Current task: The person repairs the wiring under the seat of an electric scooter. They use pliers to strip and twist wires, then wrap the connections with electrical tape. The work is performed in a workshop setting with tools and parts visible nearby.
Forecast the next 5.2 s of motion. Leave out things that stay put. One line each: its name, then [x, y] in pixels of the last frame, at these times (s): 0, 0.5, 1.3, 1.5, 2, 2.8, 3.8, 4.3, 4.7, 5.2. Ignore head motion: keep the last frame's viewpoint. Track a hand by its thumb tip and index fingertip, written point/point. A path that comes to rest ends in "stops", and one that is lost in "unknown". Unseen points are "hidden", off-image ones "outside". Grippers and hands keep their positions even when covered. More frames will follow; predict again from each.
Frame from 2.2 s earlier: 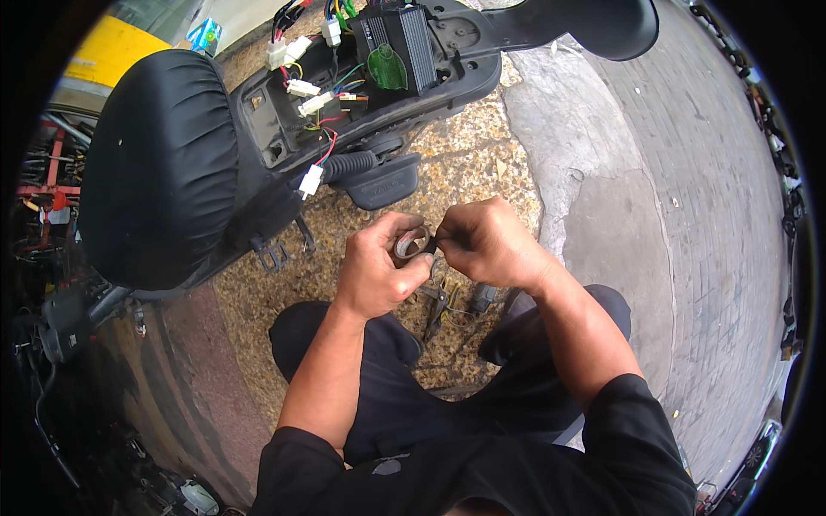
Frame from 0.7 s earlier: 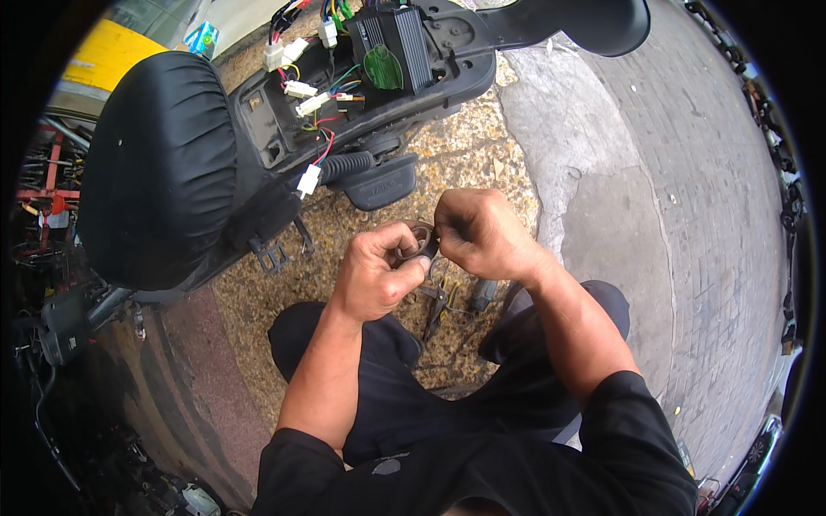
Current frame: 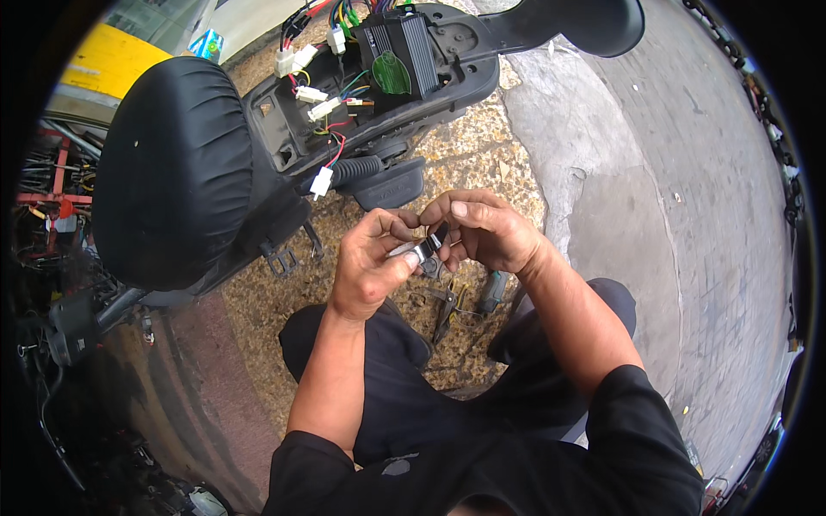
roll of black electrical tape: [413, 252] [422, 264] [407, 283] [158, 215] [136, 187] [113, 153] stops
short strip of black tape: [439, 235] [442, 248] [451, 288] hidden hidden hidden hidden [440, 202] [436, 199] [420, 172]
left hand: [408, 259]/[408, 233] [426, 282]/[433, 244] [391, 278]/[376, 230] [172, 198]/[142, 162] [163, 142]/[137, 110] [646, 413]/[659, 387] [445, 208]/[440, 204] [439, 213]/[434, 210] [429, 206]/[422, 204] [374, 195]/[367, 192]
right hand: [452, 211]/[428, 220] [444, 254]/[449, 263] [490, 295]/[488, 302] [488, 222]/[491, 238] [440, 198]/[443, 208] [432, 204]/[434, 207] [461, 187]/[462, 185] [444, 202]/[443, 197] [444, 205]/[438, 200] [427, 173]/[432, 175]

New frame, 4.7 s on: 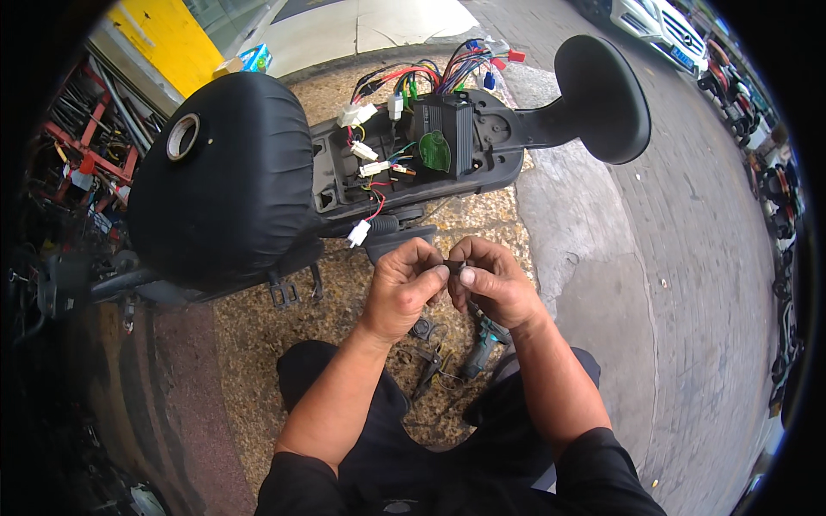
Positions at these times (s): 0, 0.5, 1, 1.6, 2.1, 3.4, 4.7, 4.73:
short strip of black tape: [453, 267] [443, 242] [392, 199] hidden hidden hidden hidden hidden
white connector with red and black wires: [359, 232] [359, 232] [394, 222] [402, 233] [408, 237] [408, 238] [416, 233] [419, 233]
left hand: [445, 272]/[440, 269] [401, 253]/[396, 250] [387, 209]/[393, 211] [399, 207]/[391, 198] [405, 210]/[399, 202] [404, 214]/[393, 199] [409, 214]/[396, 206] [411, 214]/[396, 206]
right hand: [459, 273]/[454, 269] [449, 243]/[452, 246] [392, 199]/[396, 202] [394, 197]/[401, 202] [397, 194]/[403, 200] [392, 193]/[399, 198] [397, 199]/[401, 191] [396, 197]/[398, 188]

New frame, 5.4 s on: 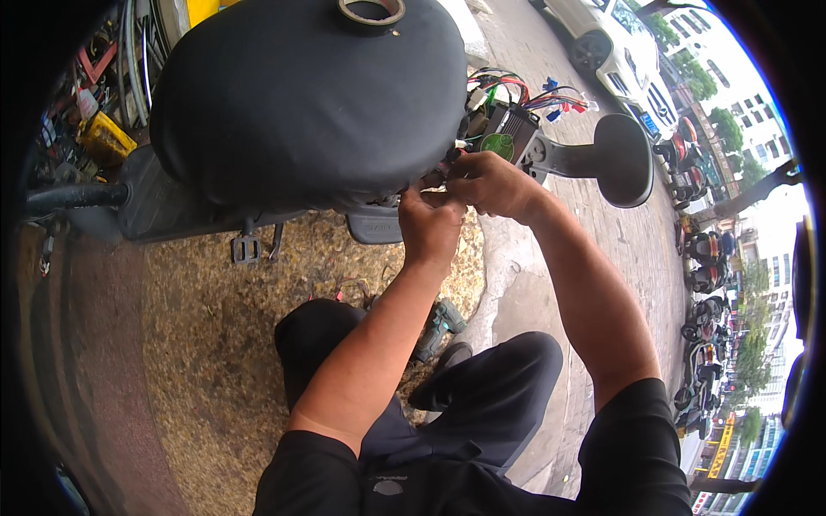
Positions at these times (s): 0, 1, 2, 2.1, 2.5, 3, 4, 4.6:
left hand: [464, 192]/[447, 176] [438, 171]/[441, 163] [458, 193]/[450, 179] [458, 192]/[450, 177] [465, 195]/[452, 177] [467, 194]/[457, 185] [432, 174]/[442, 170] [431, 167]/[436, 161]
right hand: [452, 186]/[450, 189] [454, 198]/[458, 197] [447, 176]/[446, 180] [446, 172]/[445, 175] [444, 166]/[441, 173] [437, 175]/[453, 178] [451, 185]/[453, 185] [450, 198]/[456, 197]

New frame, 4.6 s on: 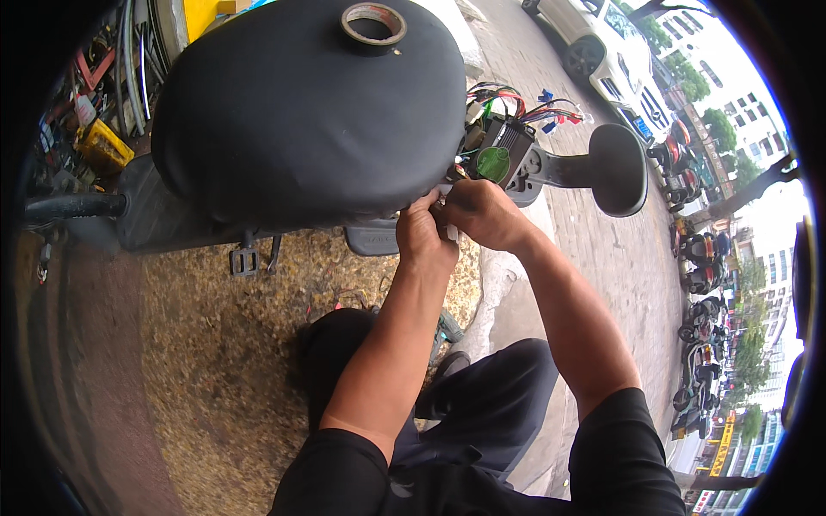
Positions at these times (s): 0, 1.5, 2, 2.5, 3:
roll of black electrical tape: [373, 27] [487, 241] [504, 257] [510, 269] [526, 265]
white connector with red and black wires: [452, 231] [459, 216] stops
left hand: [429, 181]/[433, 175] [440, 233]/[448, 218] [453, 242]/[462, 234] [458, 254]/[469, 249] [486, 282]/[479, 243]
right hand: [447, 212]/[453, 210] [474, 265]/[481, 246] [484, 268]/[490, 257] [488, 269]/[495, 265] [493, 270]/[498, 268]

